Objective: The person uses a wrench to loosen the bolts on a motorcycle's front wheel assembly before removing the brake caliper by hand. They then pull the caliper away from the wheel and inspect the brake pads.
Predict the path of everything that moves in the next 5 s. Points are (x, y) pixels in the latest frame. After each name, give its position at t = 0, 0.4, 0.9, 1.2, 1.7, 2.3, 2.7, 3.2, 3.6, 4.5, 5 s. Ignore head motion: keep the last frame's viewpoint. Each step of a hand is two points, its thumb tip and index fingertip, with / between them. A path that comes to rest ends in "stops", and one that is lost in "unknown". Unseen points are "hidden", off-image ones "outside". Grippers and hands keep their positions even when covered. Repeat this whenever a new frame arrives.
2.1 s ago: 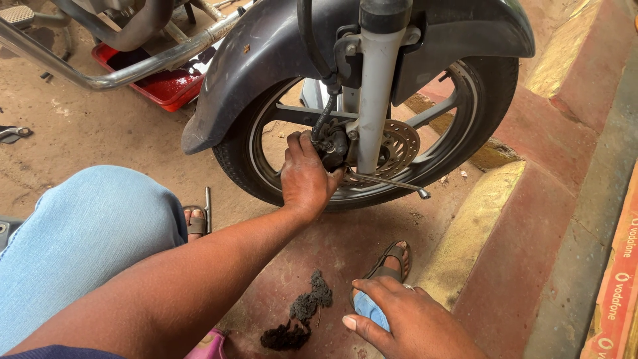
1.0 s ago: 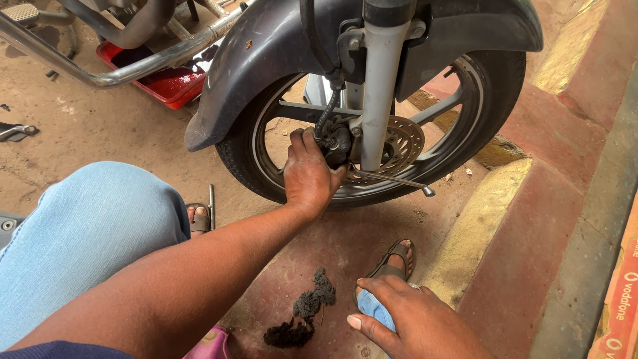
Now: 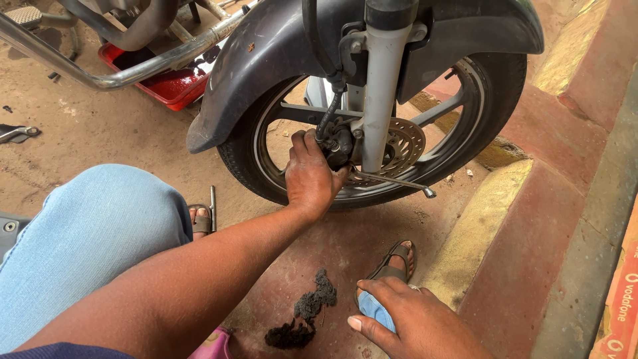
silver ring wrench: (395, 181) (395, 181) (395, 181) (395, 181) (395, 181) (395, 181) (409, 125) (352, 119) (358, 122) (380, 209) (421, 168)
left hand: (344, 173)/(309, 131) (345, 173)/(310, 132) (345, 171)/(310, 131) (341, 174)/(308, 137) (339, 175)/(304, 137) (340, 175)/(308, 138) (345, 177)/(308, 139) (333, 182)/(309, 140) (344, 185)/(310, 143) (343, 180)/(309, 142) (347, 179)/(312, 141)
right hand: (354, 320)/(361, 286) (355, 317)/(362, 285) (453, 215)/(445, 222) (431, 229)/(426, 226) (433, 231)/(426, 225) (479, 192)/(472, 198) (543, 76)/(504, 109) (357, 97)/(349, 98) (364, 110)/(355, 121) (408, 237)/(397, 217) (487, 182)/(460, 173)

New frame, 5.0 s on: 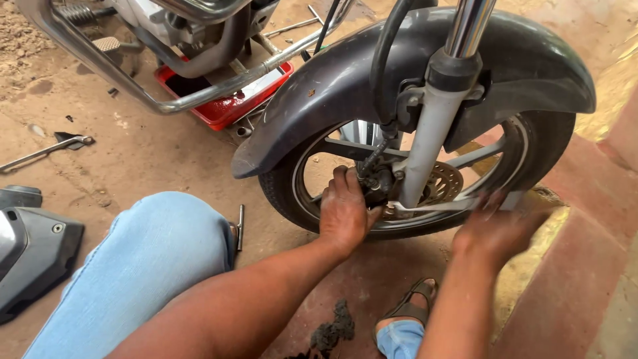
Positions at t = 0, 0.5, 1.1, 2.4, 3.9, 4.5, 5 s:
silver ring wrench: (451, 205) (431, 240) (394, 233) (435, 203) (415, 241) (377, 232) (433, 199)
right hand: (514, 225)/(487, 213) (502, 265)/(481, 246) (423, 265)/(418, 250) (521, 199)/(495, 191) (457, 277)/(444, 254) (393, 271)/(392, 254) (466, 211)/(462, 206)

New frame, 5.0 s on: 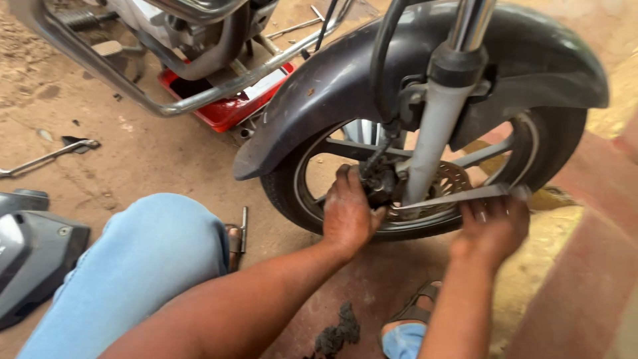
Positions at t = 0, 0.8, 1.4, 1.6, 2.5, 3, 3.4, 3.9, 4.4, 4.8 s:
silver ring wrench: (449, 198) (444, 193) (435, 225) (417, 231) (434, 211) (447, 195) (414, 179) (435, 178) (454, 185) (426, 226)
left hand: (385, 210)/(355, 167) (386, 205)/(365, 154) (382, 206)/(365, 153) (383, 207)/(353, 148) (390, 208)/(347, 160) (383, 209)/(348, 161) (384, 212)/(351, 160) (387, 213)/(352, 160) (389, 214)/(355, 162) (382, 209)/(350, 159)
right hand: (485, 211)/(480, 205) (506, 175)/(471, 169) (483, 244)/(473, 233) (452, 265)/(445, 242) (421, 261)/(412, 244) (522, 201)/(505, 188) (445, 162)/(428, 157) (483, 162)/(458, 159) (523, 176)/(493, 167) (471, 255)/(458, 236)

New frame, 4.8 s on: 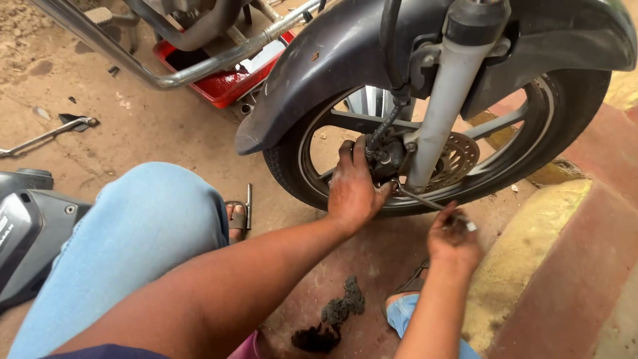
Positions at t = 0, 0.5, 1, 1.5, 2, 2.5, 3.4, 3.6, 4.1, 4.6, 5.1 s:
silver ring wrench: (434, 204) (393, 211) (424, 156) (476, 190) (433, 187) (487, 166) (359, 147) (352, 143) (361, 101) (474, 181) (433, 180)
left hand: (391, 186)/(358, 134) (392, 180)/(355, 136) (390, 188)/(357, 138) (402, 193)/(363, 132) (424, 153)/(385, 121) (416, 155)/(387, 117) (347, 155)/(353, 156) (357, 156)/(359, 156) (390, 186)/(386, 133) (406, 162)/(381, 112) (407, 152)/(376, 123)
right hand: (479, 234)/(466, 214) (411, 240)/(406, 224) (456, 145)/(439, 135) (545, 213)/(534, 197) (450, 231)/(444, 212) (556, 205)/(547, 178) (295, 157)/(301, 141) (290, 154)/(298, 134) (330, 117)/(346, 103) (570, 216)/(530, 197) (468, 220)/(455, 197)

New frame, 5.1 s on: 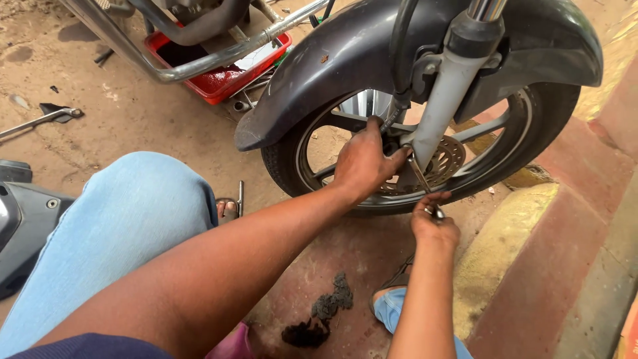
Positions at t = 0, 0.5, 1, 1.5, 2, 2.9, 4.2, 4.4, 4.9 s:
silver ring wrench: (423, 182) (449, 126) (449, 170) (477, 151) (487, 133) (449, 232) (349, 307) stops
left hand: (409, 153)/(378, 123) (413, 157)/(381, 112) (403, 151)/(371, 105) (404, 151)/(377, 113) (416, 159)/(385, 114) (410, 153)/(398, 117) (400, 161)/(389, 131) (390, 156)/(385, 129) (385, 158)/(381, 131)
right hand: (455, 221)/(444, 198) (542, 72)/(500, 65) (545, 66)/(519, 62) (602, 89)/(536, 85) (610, 95)/(544, 84) (508, 194)/(477, 197) (418, 134)/(420, 144) (418, 133)/(416, 140) (412, 136)/(407, 137)

